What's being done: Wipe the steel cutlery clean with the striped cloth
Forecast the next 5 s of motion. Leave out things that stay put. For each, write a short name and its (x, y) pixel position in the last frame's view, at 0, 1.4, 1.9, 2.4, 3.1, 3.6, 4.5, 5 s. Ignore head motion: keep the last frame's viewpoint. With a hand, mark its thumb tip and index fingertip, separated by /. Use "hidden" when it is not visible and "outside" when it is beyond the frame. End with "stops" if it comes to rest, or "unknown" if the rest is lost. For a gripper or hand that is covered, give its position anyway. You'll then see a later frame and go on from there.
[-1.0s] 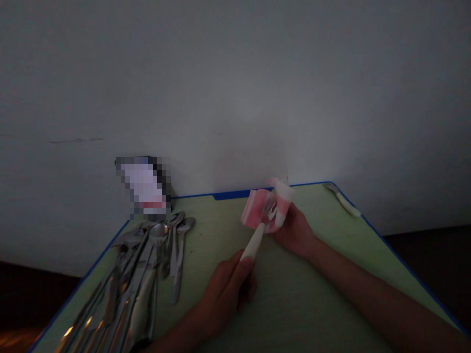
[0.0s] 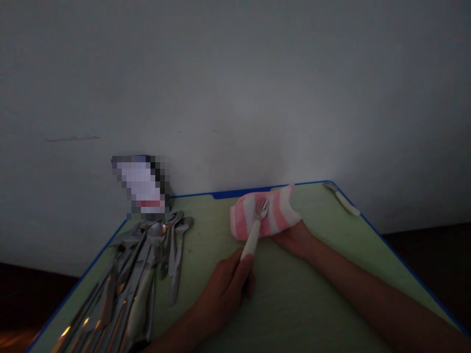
steel fork with white handle: (255, 232) (260, 243) stops
left hand: (252, 256)/(254, 282) (262, 269)/(256, 288) (261, 268)/(257, 286) (262, 270)/(257, 287) (264, 272)/(258, 287) stops
right hand: (275, 203)/(262, 201) (266, 215)/(260, 210) (265, 212)/(260, 210) (260, 222)/(259, 209) (262, 216)/(259, 211) (270, 206)/(269, 217) (266, 212)/(261, 223) (274, 204)/(268, 215)

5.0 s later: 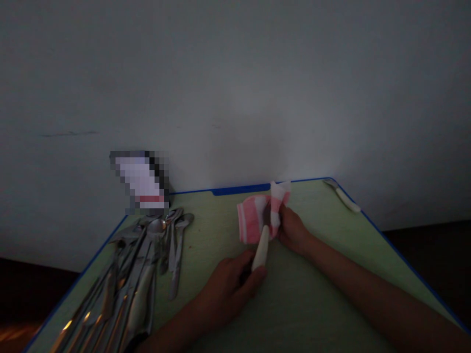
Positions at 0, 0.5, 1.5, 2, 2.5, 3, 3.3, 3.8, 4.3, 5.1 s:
pink and white striped cloth: (261, 214) (253, 215) (261, 215) (261, 210) (274, 202) (257, 210) (257, 211) (256, 212) stops
steel fork with white handle: (263, 238) (261, 244) (263, 244) (260, 236) (254, 228) (260, 236) (261, 239) stops
left hand: (264, 269)/(261, 280) (265, 274)/(264, 278) (266, 275)/(267, 272) (261, 264)/(258, 274) (257, 254)/(256, 266) (262, 261)/(259, 269) (262, 263)/(260, 269) (263, 267)/(260, 271) stops
right hand: (275, 199)/(268, 211) (258, 217)/(257, 223) (277, 198)/(268, 205) (274, 204)/(270, 204) (289, 193)/(278, 190) (268, 209)/(264, 207) (265, 215)/(263, 208) (265, 213)/(262, 212) stops

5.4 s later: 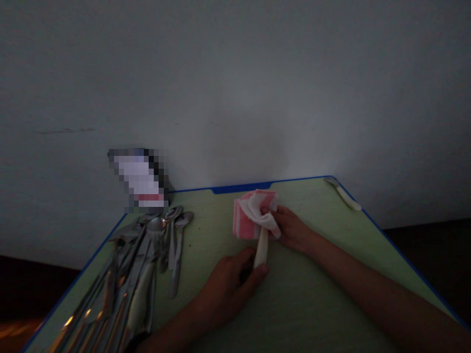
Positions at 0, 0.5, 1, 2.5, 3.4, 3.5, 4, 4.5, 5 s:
pink and white striped cloth: (255, 214) (251, 220) (263, 215) (248, 241) (248, 250) (251, 256) (251, 262) (255, 259) (250, 209)
steel fork with white handle: (263, 240) (261, 243) hidden (253, 218) (252, 226) (254, 228) (244, 213) (233, 197) (220, 178)
left hand: (265, 267)/(262, 272) (265, 267)/(259, 280) (256, 252)/(256, 278) (244, 218)/(245, 219) (243, 203)/(246, 207) (247, 206)/(249, 209) (250, 220)/(243, 224) (245, 218)/(235, 227) (200, 164)/(202, 184)
right hand: (265, 212)/(261, 214) (263, 215)/(258, 225) (265, 214)/(261, 219) (256, 236)/(246, 221) (257, 238)/(248, 234) (261, 232)/(253, 239) (251, 235)/(249, 239) (248, 235)/(253, 243) (229, 196)/(243, 199)

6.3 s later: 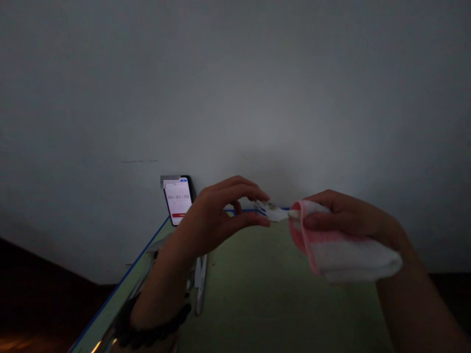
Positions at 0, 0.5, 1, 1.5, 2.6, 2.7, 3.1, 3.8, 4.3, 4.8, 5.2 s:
pink and white striped cloth: (341, 248) (327, 261) (307, 261) (316, 241) (309, 262) (310, 260) (310, 257) (325, 246) (316, 262) (332, 253) (306, 253)
steel fork with white handle: (291, 214) (278, 225) (270, 218) (280, 213) (267, 234) (266, 236) (268, 222) (277, 218) (269, 228) (279, 215) (272, 219)
left hand: (269, 219)/(269, 203) (269, 221)/(256, 235) (273, 221)/(259, 235) (257, 211)/(252, 224) (269, 227)/(263, 233) (270, 227)/(265, 232) (273, 228)/(263, 237) (255, 215)/(241, 236) (273, 220)/(251, 252) (255, 208)/(252, 227) (266, 210)/(254, 232)
right hand: (305, 223)/(299, 229) (290, 237)/(292, 245) (277, 238)/(272, 245) (291, 221)/(293, 231) (277, 241)/(280, 243) (278, 241)/(280, 242) (278, 233)/(288, 241) (296, 231)/(299, 234) (283, 240)/(291, 246) (298, 232)/(305, 239) (282, 226)/(293, 238)

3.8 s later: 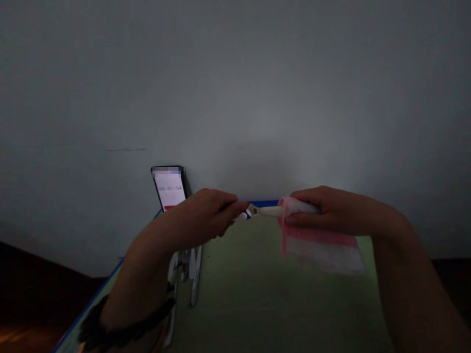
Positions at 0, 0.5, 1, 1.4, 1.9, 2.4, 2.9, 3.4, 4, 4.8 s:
pink and white striped cloth: (319, 239) (309, 255) (325, 246) (300, 246) (286, 230) (286, 243) (309, 245) (292, 233) (277, 229) (295, 169)
steel fork with white handle: (272, 211) (263, 221) (273, 208) (266, 212) (260, 208) (256, 216) (267, 209) (265, 203) (258, 181) (235, 171)
left hand: (248, 208)/(234, 230) (267, 213)/(243, 246) (248, 201)/(245, 221) (260, 204)/(247, 226) (254, 202)/(242, 221) (260, 205)/(246, 226) (247, 201)/(240, 214) (252, 192)/(246, 207) (249, 164)/(255, 176) (239, 168)/(247, 189)
right hand: (290, 224)/(293, 227) (277, 233)/(285, 239) (293, 226)/(299, 232) (276, 219)/(287, 231) (283, 216)/(275, 219) (269, 222)/(276, 229) (283, 217)/(284, 229) (274, 211)/(280, 220) (267, 206)/(270, 210) (312, 157)/(290, 150)

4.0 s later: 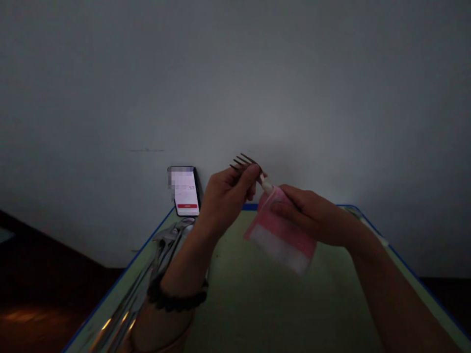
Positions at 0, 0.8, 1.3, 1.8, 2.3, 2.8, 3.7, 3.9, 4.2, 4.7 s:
pink and white striped cloth: (281, 230) (301, 175) (306, 195) (290, 186) (285, 185) (281, 179) (281, 176) stops
steel fork with white handle: (265, 184) (245, 175) (278, 198) (280, 207) (270, 203) (262, 203) hidden hidden hidden hidden
left hand: (258, 169)/(263, 180) (248, 173)/(255, 191) (279, 208)/(273, 224) (286, 215)/(277, 231) (284, 215)/(267, 223) (277, 201)/(265, 218) (280, 199)/(268, 224) stops
right hand: (273, 209)/(275, 212) (318, 164)/(297, 156) (294, 179)/(265, 189) (302, 174)/(278, 172) (304, 175)/(291, 176) (290, 174)/(282, 171) (284, 177)/(274, 180) (285, 177)/(275, 180) (284, 177)/(275, 182) (290, 173)/(279, 178)

